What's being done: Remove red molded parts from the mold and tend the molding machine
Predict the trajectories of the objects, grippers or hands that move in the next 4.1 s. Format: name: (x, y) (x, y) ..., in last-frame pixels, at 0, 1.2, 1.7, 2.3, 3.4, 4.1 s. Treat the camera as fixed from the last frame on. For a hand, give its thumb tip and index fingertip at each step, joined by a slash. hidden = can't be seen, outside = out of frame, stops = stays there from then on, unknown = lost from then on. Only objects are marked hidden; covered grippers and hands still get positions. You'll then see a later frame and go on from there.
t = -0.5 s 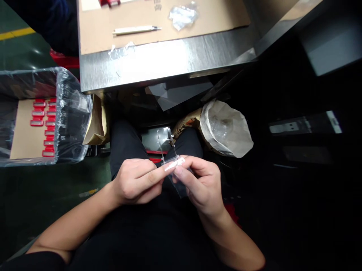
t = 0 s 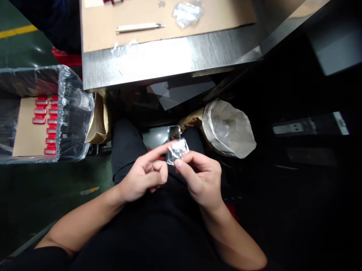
clear plastic lens: (175, 143) (174, 140) (166, 147) (180, 112) hidden hidden
clear plastic lens: (124, 48) (124, 48) (124, 48) hidden (131, 78) (133, 81)
left hand: (166, 174)/(173, 139) (166, 188)/(170, 160) (156, 188)/(176, 155) (132, 138)/(134, 124) (134, 87)/(137, 81) (127, 90)/(125, 88)
right hand: (175, 161)/(178, 172) (177, 157)/(176, 168) (171, 162)/(173, 175) (182, 121)/(181, 133) (184, 91)/(181, 86) (147, 86)/(138, 56)

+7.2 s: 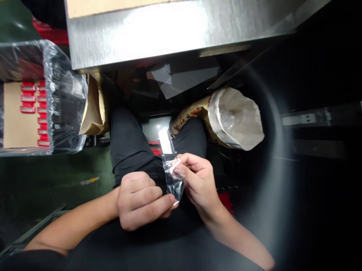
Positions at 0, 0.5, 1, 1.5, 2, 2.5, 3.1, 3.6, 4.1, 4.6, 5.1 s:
clear plastic lens: (166, 145) (166, 145) (165, 138) (134, 145) (86, 103) hidden hidden hidden hidden hidden hidden
clear protective film: (175, 181) (172, 179) (167, 166) (155, 174) (228, 125) hidden hidden hidden hidden hidden hidden
clear plastic lens: hidden hidden hidden hidden hidden hidden (155, 56) (170, 146) (160, 164) (166, 146) (163, 151)
left hand: (170, 198)/(171, 198) (165, 195)/(164, 196) (163, 174)/(166, 173) (141, 151)/(148, 141) (88, 107)/(82, 103) (134, 131)/(136, 132) (157, 164)/(159, 167) (162, 142)/(163, 141) (151, 159)/(156, 158) (157, 146)/(157, 143) (160, 144)/(154, 151)
right hand: (172, 163)/(175, 171) (170, 163)/(170, 168) (167, 152)/(164, 155) (154, 158)/(159, 168) (238, 112)/(231, 112) (240, 88)/(241, 81) (164, 70)/(155, 67) (180, 157)/(177, 154) (173, 166)/(167, 176) (171, 158)/(173, 167) (166, 168)/(168, 171)

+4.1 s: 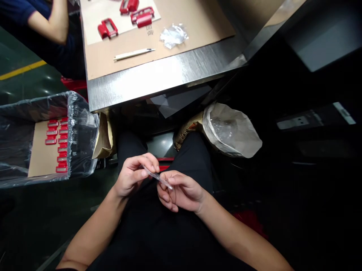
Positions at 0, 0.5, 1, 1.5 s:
clear plastic lens: (158, 178) (161, 162) (160, 166) (160, 161)
left hand: (149, 173)/(153, 172) (154, 163)/(154, 160) (157, 161)/(153, 167) (143, 151)/(146, 150)
right hand: (169, 179)/(166, 189) (167, 172)/(171, 180) (163, 181)/(165, 184) (168, 174)/(169, 179)

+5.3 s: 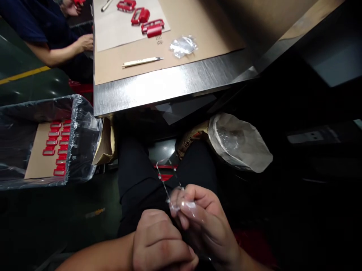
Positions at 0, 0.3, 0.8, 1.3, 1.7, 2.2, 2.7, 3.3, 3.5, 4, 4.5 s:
clear plastic lens: (169, 181) (170, 168) (170, 171) (170, 170) (170, 170) (166, 174) (169, 176) (179, 167) (174, 168) (154, 192) (98, 149)
clear protective film: (189, 222) (182, 211) (182, 211) (186, 214) (182, 216) (172, 210) (178, 215) (180, 198) (177, 194) (165, 216) (173, 193)
right hand: (182, 202)/(186, 212) (177, 187)/(181, 200) (175, 187)/(180, 199) (174, 188)/(178, 199) (174, 190)/(177, 200) (172, 199)/(175, 203) (174, 200)/(176, 204) (180, 186)/(179, 185) (176, 184)/(174, 183) (168, 190)/(159, 202) (172, 189)/(170, 189)

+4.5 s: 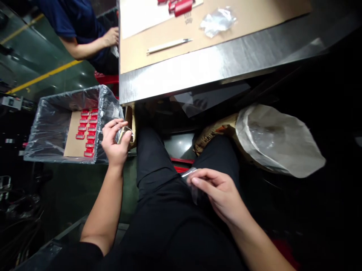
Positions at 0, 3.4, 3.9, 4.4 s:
long film strip of clear lenses: hidden hidden (195, 78) (252, 54)
right hand: (191, 179)/(190, 179) (158, 182)/(151, 166) (210, 123)/(191, 84) unknown

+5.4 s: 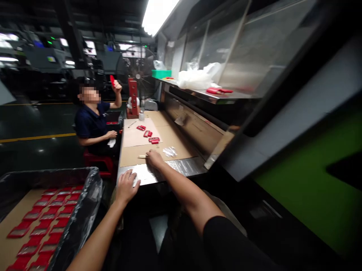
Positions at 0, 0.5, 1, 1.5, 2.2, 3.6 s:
long film strip of clear lenses: (161, 170) (159, 172) (150, 173) stops
white craft knife: (145, 157) (209, 171) (230, 175) (201, 166) (198, 167) (210, 181)
left hand: (139, 180)/(138, 175) (141, 174)/(139, 171) (186, 168)/(185, 164) (186, 170)/(186, 163) (186, 170)/(188, 165) (189, 169)/(190, 164)
right hand: (144, 156)/(146, 153) (202, 170)/(203, 169) (221, 172)/(217, 171) (195, 164)/(194, 161) (193, 167)/(190, 164) (202, 179)/(198, 176)

